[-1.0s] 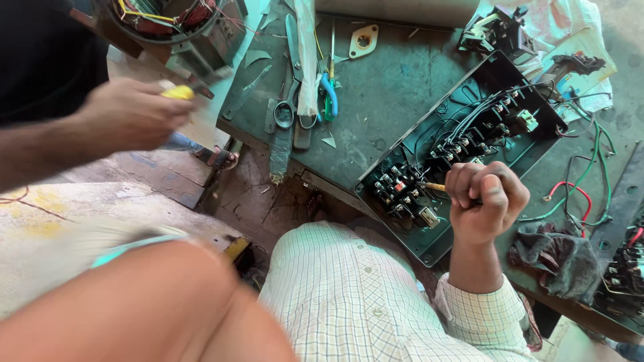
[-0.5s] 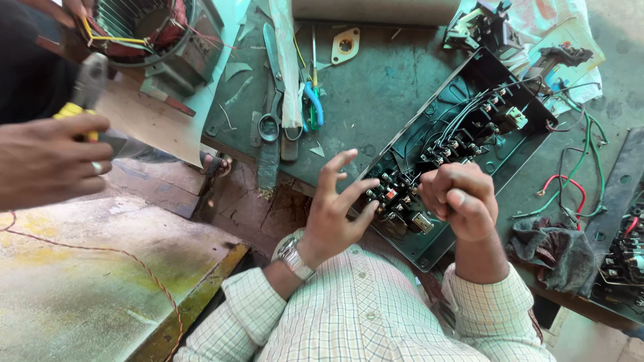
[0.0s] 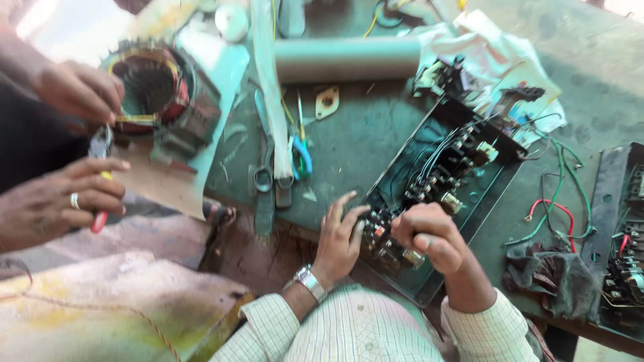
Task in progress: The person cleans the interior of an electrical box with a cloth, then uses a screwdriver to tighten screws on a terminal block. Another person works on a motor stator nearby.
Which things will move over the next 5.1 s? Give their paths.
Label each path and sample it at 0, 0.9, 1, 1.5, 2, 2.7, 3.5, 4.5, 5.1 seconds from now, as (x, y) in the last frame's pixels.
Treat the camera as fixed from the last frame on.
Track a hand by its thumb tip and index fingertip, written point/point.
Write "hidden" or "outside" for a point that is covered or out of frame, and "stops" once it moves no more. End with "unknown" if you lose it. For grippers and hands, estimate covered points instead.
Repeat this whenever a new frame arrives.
green-handled screwdriver: (401, 223) (412, 231) (410, 233) (404, 225) (407, 232) (403, 233) (406, 227) hidden (427, 235)
left hand: (363, 223)/(366, 206) (352, 230)/(369, 213) (354, 232)/(369, 213) (355, 230)/(368, 214) (355, 229)/(369, 213) (355, 231)/(369, 213) (389, 238)/(381, 188) (456, 247)/(454, 214) (439, 252)/(455, 220)
right hand: (422, 242)/(420, 246) (414, 246)/(410, 228) (416, 240)/(410, 222) (408, 226)/(417, 207) (425, 239)/(416, 224) (425, 253)/(408, 242) (410, 240)/(424, 244) (428, 254)/(403, 241) (414, 226)/(409, 216)

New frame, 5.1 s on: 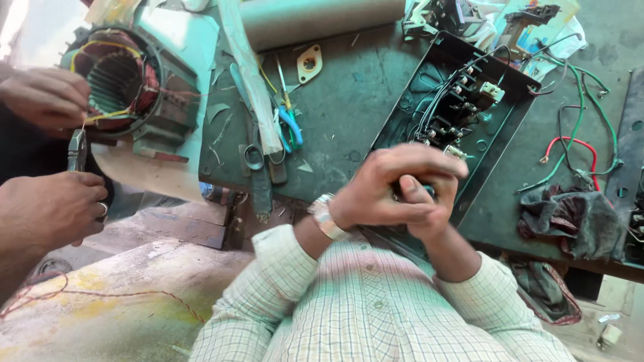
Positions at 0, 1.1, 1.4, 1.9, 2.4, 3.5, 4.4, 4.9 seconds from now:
green-handled screwdriver: (427, 191) (462, 230) (477, 250) (434, 230) (388, 217) (457, 229) (465, 231) (489, 215)
left hand: (434, 209)/(450, 172) (352, 197)/(361, 187) (348, 198)/(345, 180) (349, 194)/(348, 186) (361, 218)/(362, 205) (347, 199)/(355, 197) (351, 202)/(354, 198) (346, 201)/(352, 184)
right hand: (411, 183)/(406, 173) (515, 239)/(500, 253) (400, 225)/(409, 210) (369, 224)/(368, 215) (377, 218)/(373, 206) (438, 219)/(436, 211) (447, 222)/(443, 211) (466, 200)/(468, 191)

